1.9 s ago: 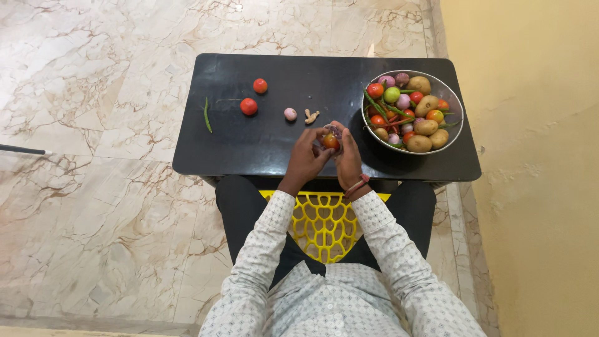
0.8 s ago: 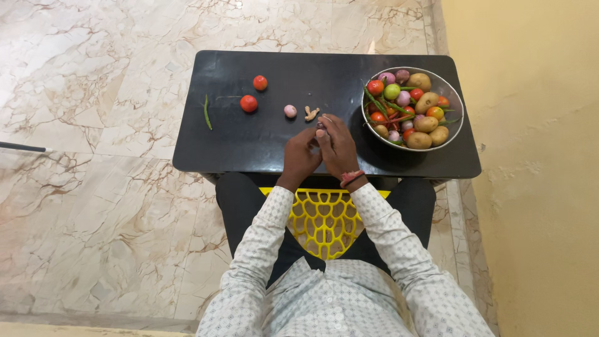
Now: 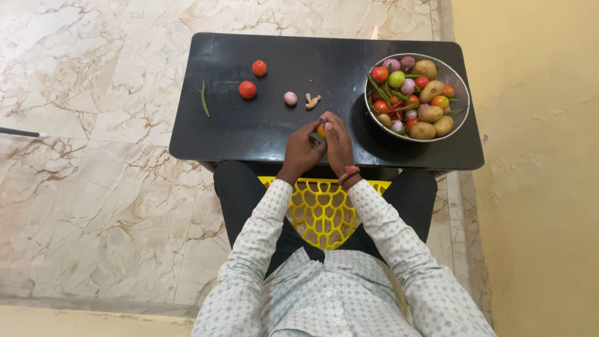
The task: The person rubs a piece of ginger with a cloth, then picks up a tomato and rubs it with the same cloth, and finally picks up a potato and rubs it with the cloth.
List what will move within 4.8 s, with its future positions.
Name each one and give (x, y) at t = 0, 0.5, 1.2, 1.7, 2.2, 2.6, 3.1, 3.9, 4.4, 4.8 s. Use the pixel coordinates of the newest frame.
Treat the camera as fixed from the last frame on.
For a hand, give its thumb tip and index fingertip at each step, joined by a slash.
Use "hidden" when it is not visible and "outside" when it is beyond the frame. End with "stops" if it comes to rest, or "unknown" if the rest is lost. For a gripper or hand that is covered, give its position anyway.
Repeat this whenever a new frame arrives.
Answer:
small red-yellow tomato: (321, 130) (318, 131) (313, 131) (312, 125) (312, 121) (311, 125) (310, 120) (322, 119) stops
small checkered cloth: (323, 122) (306, 140) (320, 127) (322, 126) (322, 123) (323, 128) (323, 120) (332, 118) (336, 133) (334, 115)
left hand: (328, 139)/(321, 120) (312, 143)/(309, 131) (318, 141)/(310, 122) (318, 136)/(311, 115) (321, 130)/(307, 117) (319, 136)/(312, 115) (318, 128)/(308, 107) (328, 132)/(321, 110) (332, 126)/(321, 105) (325, 128)/(319, 107)
right hand: (329, 125)/(325, 116) (304, 146)/(309, 130) (329, 122)/(314, 119) (341, 117)/(316, 114) (340, 117)/(318, 110) (342, 119)/(316, 114) (342, 115)/(316, 108) (340, 124)/(330, 108) (338, 128)/(336, 113) (336, 124)/(334, 108)

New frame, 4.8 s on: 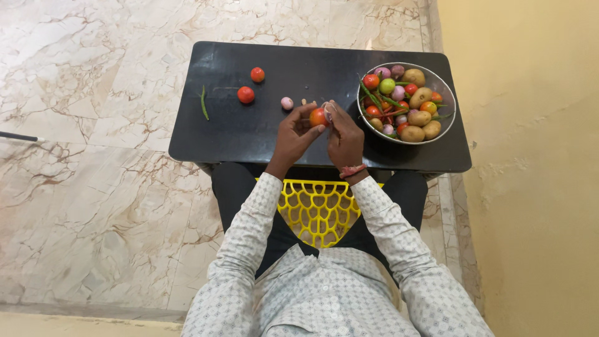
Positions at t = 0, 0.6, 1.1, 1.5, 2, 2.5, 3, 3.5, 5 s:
small checkered cloth: (328, 113) (326, 110) (324, 110) (321, 116) (328, 118) (327, 114) (322, 124) (326, 137) (318, 130)
left hand: (320, 126)/(315, 106) (318, 124)/(316, 105) (311, 119)/(310, 101) (319, 125)/(314, 101) (318, 128)/(310, 105) (320, 134)/(315, 108) (320, 128)/(308, 107) (317, 138)/(309, 116) (314, 133)/(300, 116)
right hand: (330, 122)/(327, 106) (332, 124)/(324, 108) (333, 123)/(324, 104) (328, 126)/(322, 112) (334, 125)/(327, 108) (330, 120)/(327, 104) (326, 127)/(324, 110) (324, 133)/(318, 120) (316, 134)/(308, 119)

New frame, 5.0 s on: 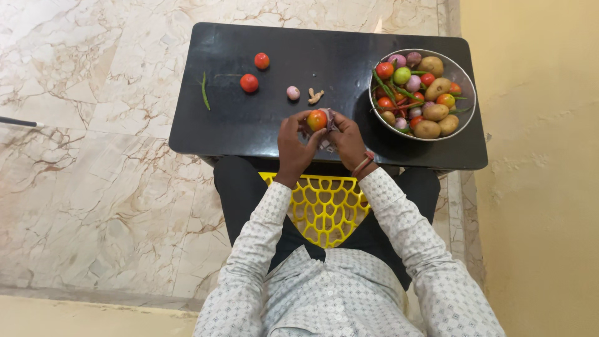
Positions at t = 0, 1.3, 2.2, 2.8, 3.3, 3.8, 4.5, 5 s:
small red-yellow tomato: (317, 120) (241, 102) (253, 58) (254, 67) stops
small checkered cloth: (328, 128) (331, 143) (328, 144) (326, 140) (327, 142) (328, 144) (329, 139) (330, 135)
left hand: (324, 132)/(310, 114) (249, 106)/(234, 96) (259, 63)/(248, 52) (258, 71)/(247, 63) (261, 85)/(237, 67) (258, 93)/(236, 77) (387, 102)/(387, 86) (441, 70)/(448, 59)
right hand: (326, 132)/(318, 117) (340, 143)/(333, 132) (338, 145)/(330, 133) (337, 142)/(329, 130) (337, 142)/(329, 131) (338, 144)/(330, 133) (333, 147)/(330, 145) (337, 143)/(333, 134)

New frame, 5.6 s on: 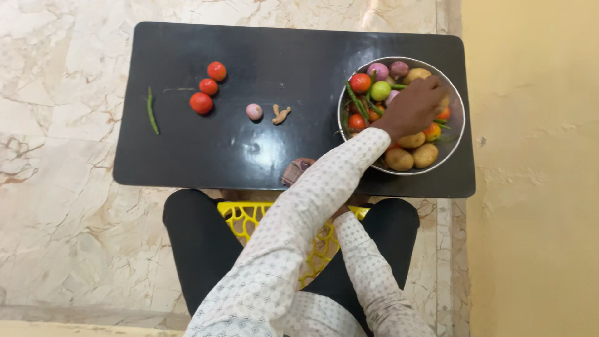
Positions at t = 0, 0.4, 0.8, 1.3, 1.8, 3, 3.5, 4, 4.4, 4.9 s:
small checkered cloth: (296, 171) (321, 172) (250, 196) (269, 182) (278, 175) (298, 178) (303, 188) (297, 189) (298, 196) (292, 201)
oblong brown potato: (441, 101) (280, 169) (256, 177) (272, 182) (280, 170) (293, 179) (296, 178) (290, 182) (289, 192) (286, 190)
left hand: (439, 108)/(453, 92) (273, 178)/(271, 170) (266, 192)/(253, 169) (271, 205)/(260, 175) (279, 193)/(267, 162) (298, 211)/(286, 175) (299, 211)/(287, 178) (292, 207)/(283, 179) (290, 214)/(281, 187) (286, 212)/(276, 185)
right hand: (304, 175)/(296, 166) (325, 173)/(327, 160) (259, 205)/(250, 192) (269, 191)/(263, 175) (279, 189)/(273, 168) (304, 186)/(299, 165) (306, 195)/(302, 175) (300, 188)/(294, 173) (299, 203)/(298, 184) (296, 203)/(293, 184)

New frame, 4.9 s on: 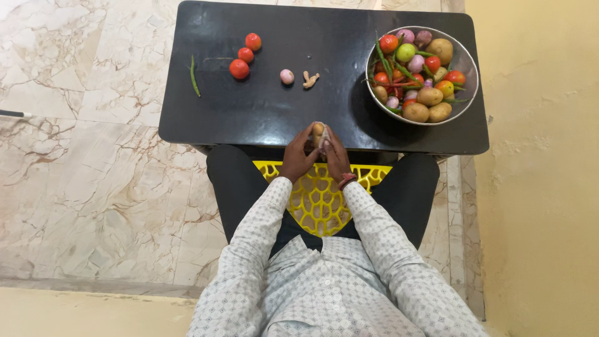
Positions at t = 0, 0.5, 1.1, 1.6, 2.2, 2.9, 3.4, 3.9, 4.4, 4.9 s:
small checkered cloth: (324, 140) (329, 139) (330, 138) (321, 133) (328, 142) (325, 144) (325, 149) (330, 148) stops
left hand: (319, 148)/(313, 120) (324, 151)/(319, 123) (325, 147)/(319, 119) (319, 142)/(311, 116) (324, 152)/(319, 124) (322, 152)/(316, 125) (319, 148)/(317, 125) (323, 155)/(322, 129) (323, 149)/(317, 124) (325, 155)/(321, 129)

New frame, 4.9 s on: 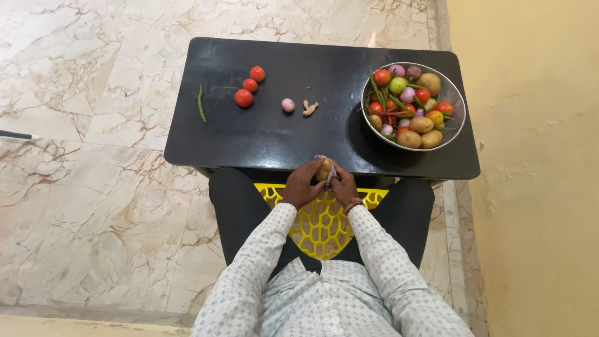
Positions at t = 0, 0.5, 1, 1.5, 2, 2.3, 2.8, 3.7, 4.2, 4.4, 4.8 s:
small checkered cloth: (331, 175) (327, 173) (322, 176) (327, 176) (324, 174) (325, 175) (330, 173) (322, 173) (317, 172) hidden hidden
oblong brown potato: (323, 169) (317, 164) (312, 161) (317, 168) (314, 163) (315, 164) (320, 166) (318, 163) (313, 158) (318, 164) (317, 162)
left hand: (324, 181)/(321, 157) (321, 176)/(312, 152) (321, 171)/(308, 150) (321, 179)/(311, 154) (321, 176)/(310, 151) stops
right hand: (331, 177)/(326, 159) (328, 178)/(323, 158) (327, 181)/(321, 160) (328, 181)/(320, 159) (327, 179)/(321, 158) (329, 180)/(323, 158) (329, 174)/(324, 156) (325, 152)/(314, 148) (324, 158)/(316, 152) stops

